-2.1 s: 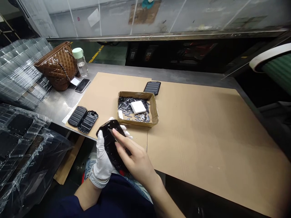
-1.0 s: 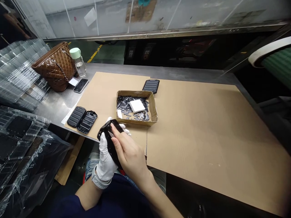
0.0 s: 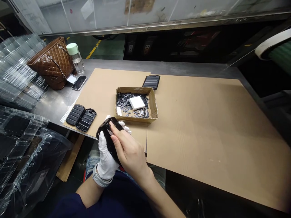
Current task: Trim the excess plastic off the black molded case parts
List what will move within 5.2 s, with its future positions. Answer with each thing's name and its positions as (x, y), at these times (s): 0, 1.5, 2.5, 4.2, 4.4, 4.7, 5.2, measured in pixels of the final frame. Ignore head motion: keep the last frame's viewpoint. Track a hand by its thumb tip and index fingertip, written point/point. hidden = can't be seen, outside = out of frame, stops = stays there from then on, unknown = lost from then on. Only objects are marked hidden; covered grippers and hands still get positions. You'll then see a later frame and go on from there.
black ribbed plastic case shell: (111, 139) (108, 141) hidden (117, 134) (110, 131) (110, 131) (112, 133)
white-handled trimming knife: (125, 142) (145, 130) (145, 130) (145, 130) (141, 127) (137, 129) (130, 133)
white square sponge block: (137, 102) (137, 102) (133, 109) (138, 109) stops
right hand: (113, 136)/(108, 122) (136, 121)/(134, 113) (133, 114)/(135, 105) (132, 136)/(124, 136) (138, 127)/(139, 127) (135, 134)/(134, 124) (126, 136)/(124, 124)

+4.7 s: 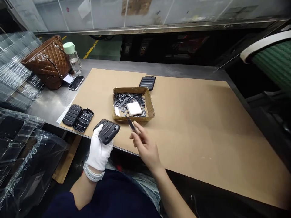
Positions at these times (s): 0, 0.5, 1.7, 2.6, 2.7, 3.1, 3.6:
black ribbed plastic case shell: (107, 131) (110, 133) (109, 132) (112, 135) (110, 135) (115, 135) (115, 134)
white-handled trimming knife: (134, 129) (127, 132) (113, 146) (123, 130) (126, 132) (139, 139) (139, 139)
left hand: (113, 136)/(108, 124) (117, 135)/(113, 124) (109, 131)/(110, 128) (117, 139)/(112, 128) (116, 138)/(110, 127) (126, 139)/(117, 128) (126, 139)/(118, 128)
right hand: (132, 133)/(130, 124) (123, 136)/(121, 125) (113, 147)/(107, 138) (122, 131)/(119, 122) (123, 130)/(120, 124) (120, 137)/(117, 137) (124, 138)/(118, 135)

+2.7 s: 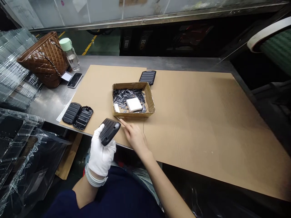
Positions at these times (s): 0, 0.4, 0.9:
white-handled trimming knife: (126, 128) (139, 134) (139, 134)
left hand: (116, 134)/(110, 124) (125, 135)/(116, 124) (125, 135)/(117, 124)
right hand: (123, 126)/(120, 121) (118, 133)/(116, 133) (123, 134)/(117, 131)

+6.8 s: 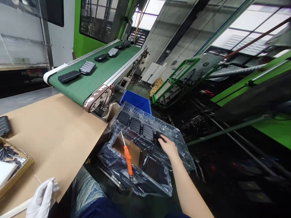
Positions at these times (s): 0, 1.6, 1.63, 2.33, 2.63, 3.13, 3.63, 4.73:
black ribbed plastic case shell: (70, 76) (70, 76) (70, 76) outside outside outside outside outside
white-handled trimming knife: (17, 209) (17, 209) (17, 209) (17, 209) (17, 209) (17, 209) (17, 209) outside
right hand: (159, 138)/(161, 136) (88, 87)/(86, 85) (81, 85)/(80, 84) outside outside outside outside outside

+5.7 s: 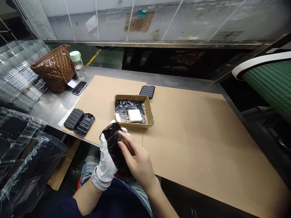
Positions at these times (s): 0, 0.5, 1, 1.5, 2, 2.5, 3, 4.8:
black ribbed plastic case shell: (115, 147) (116, 145) (116, 143) (107, 136) (103, 133) (105, 133) (104, 135) hidden
white-handled trimming knife: (130, 148) (128, 148) (136, 143) (142, 139) (140, 139) (121, 142) (121, 141) (111, 146)
left hand: (102, 135)/(112, 130) (103, 134)/(112, 130) (99, 129)/(113, 126) (92, 123)/(106, 120) (97, 125)/(104, 124) (95, 127)/(100, 126) (93, 127)/(100, 125) unknown
right hand: (120, 142)/(115, 129) (117, 142)/(112, 126) (127, 135)/(121, 124) (122, 144)/(118, 135) (126, 139)/(124, 134) (122, 143)/(120, 133) (120, 141)/(119, 131) (108, 148)/(104, 137)

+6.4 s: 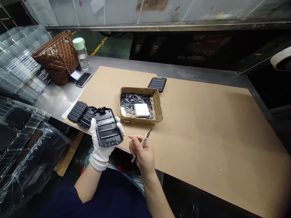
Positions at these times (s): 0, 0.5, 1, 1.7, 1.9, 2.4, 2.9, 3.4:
black ribbed plastic case shell: (108, 127) (131, 134) (123, 146) (114, 136) (111, 132) (110, 133) (111, 134) hidden
white-handled trimming knife: (142, 144) (147, 143) (148, 139) (149, 135) stops
white square sponge block: (142, 110) (142, 110) (142, 110) (140, 110) (139, 105) (117, 119) (121, 125) (114, 136)
left hand: (94, 118)/(110, 115) (132, 143)/(123, 120) (114, 140)/(120, 135) (117, 139)/(119, 134) (113, 135)/(116, 131) (111, 133)/(115, 131) (115, 135)/(115, 136) unknown
right hand: (132, 137)/(127, 137) (134, 133)/(136, 145) unknown

